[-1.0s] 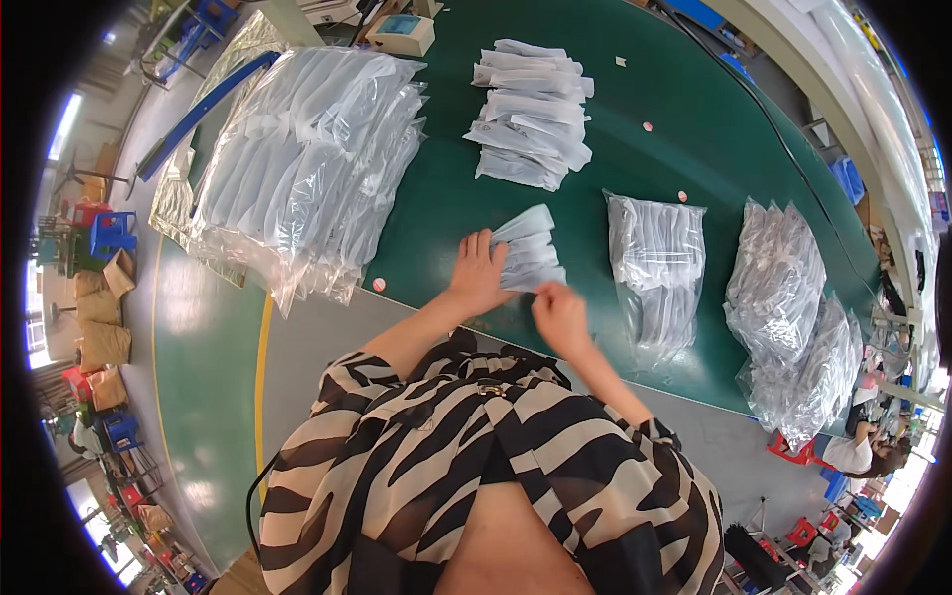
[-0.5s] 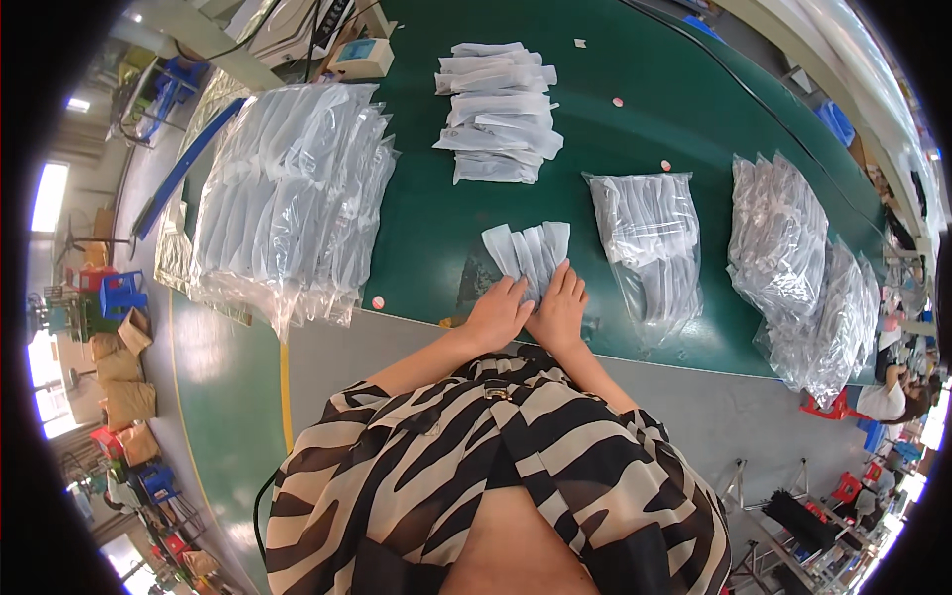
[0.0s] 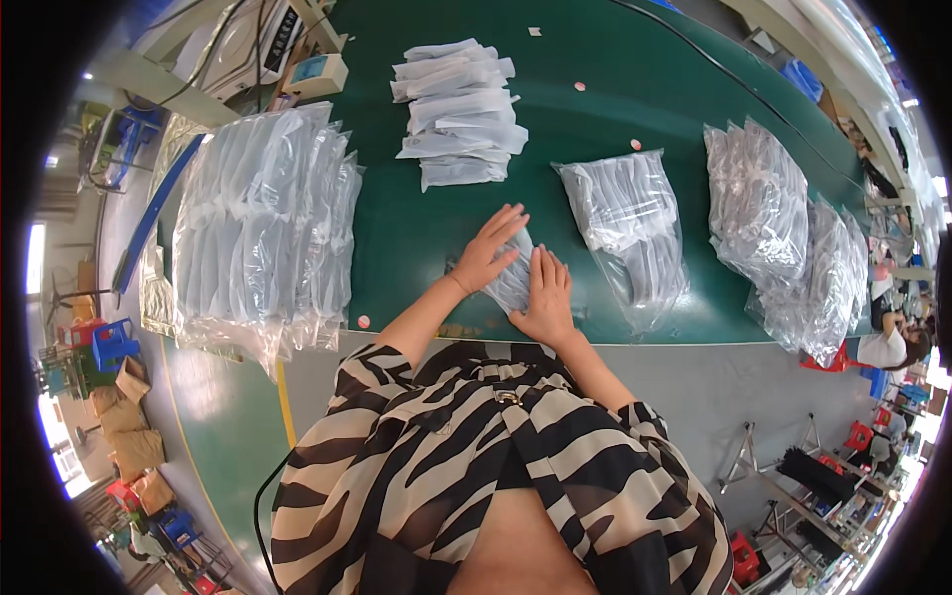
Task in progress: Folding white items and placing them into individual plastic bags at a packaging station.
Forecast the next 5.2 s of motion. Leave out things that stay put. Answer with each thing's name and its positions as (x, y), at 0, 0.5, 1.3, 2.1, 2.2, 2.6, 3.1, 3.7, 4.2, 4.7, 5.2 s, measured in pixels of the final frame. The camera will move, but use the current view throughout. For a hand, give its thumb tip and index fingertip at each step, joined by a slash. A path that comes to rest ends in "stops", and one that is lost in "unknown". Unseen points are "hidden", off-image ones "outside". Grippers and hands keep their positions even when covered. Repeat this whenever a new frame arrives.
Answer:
bundle of white wrapped items: (510, 271) (525, 262) (684, 330) (659, 298) (650, 293) hidden hidden hidden hidden hidden hidden
clear plastic bag of white items: (626, 235) (626, 235) (650, 218) (635, 254) (632, 251) (625, 244) stops
white wrapped strip: hidden hidden hidden hidden hidden hidden (417, 214) (446, 272) (459, 318) (446, 317) (446, 317)
white wrapped strip: hidden hidden hidden hidden hidden hidden (408, 197) (469, 261) (443, 275) (446, 295) (431, 309)
white wrapped strip: hidden hidden hidden hidden hidden hidden hidden hidden (459, 191) (448, 193) (472, 266)
left hand: (515, 248)/(524, 223) (519, 238)/(527, 232) (673, 308)/(672, 302) (636, 343)/(634, 337) (636, 352)/(635, 346) (553, 312)/(552, 306) (457, 288)/(444, 263) (456, 292)/(450, 274) (474, 315)/(473, 301) (468, 310)/(471, 290) (463, 307)/(469, 283)
right hand: (516, 306)/(538, 250) (524, 288)/(535, 239) (689, 359)/(676, 330) (624, 337)/(658, 308) (611, 330)/(642, 302) (606, 324)/(617, 324) (471, 183)/(473, 175) (527, 267)/(525, 242) (500, 266)/(503, 268) (474, 211)/(470, 197) (493, 257)/(493, 249)

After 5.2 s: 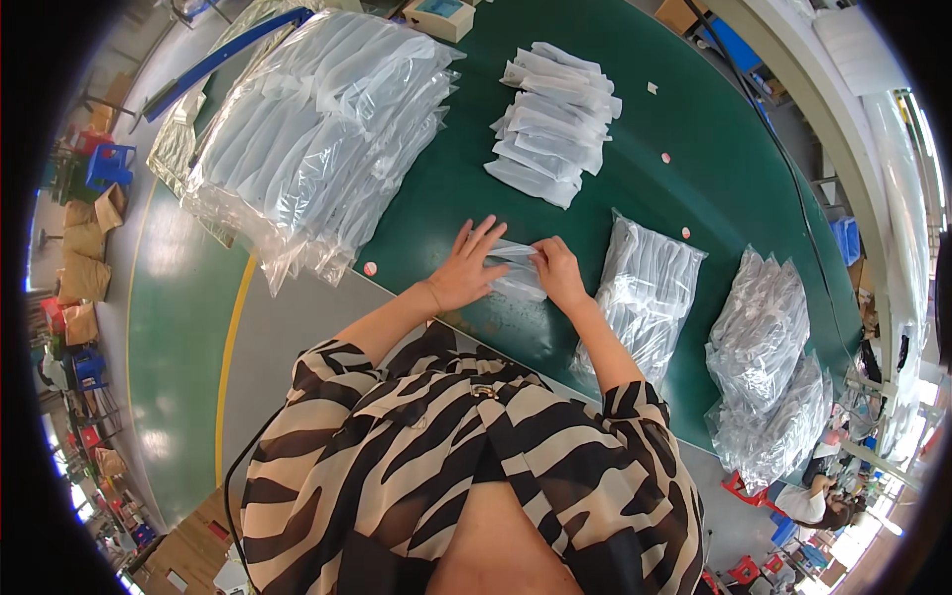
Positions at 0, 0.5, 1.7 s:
white wrapped strip: (512, 253) (512, 261) (521, 286)
white wrapped strip: (528, 181) (528, 181) (526, 274)
left hand: (488, 287)/(507, 268) (487, 289)/(504, 271) (490, 308)/(514, 265)
right hand: (536, 255)/(539, 247) (538, 271)/(539, 263) (556, 217)/(562, 208)

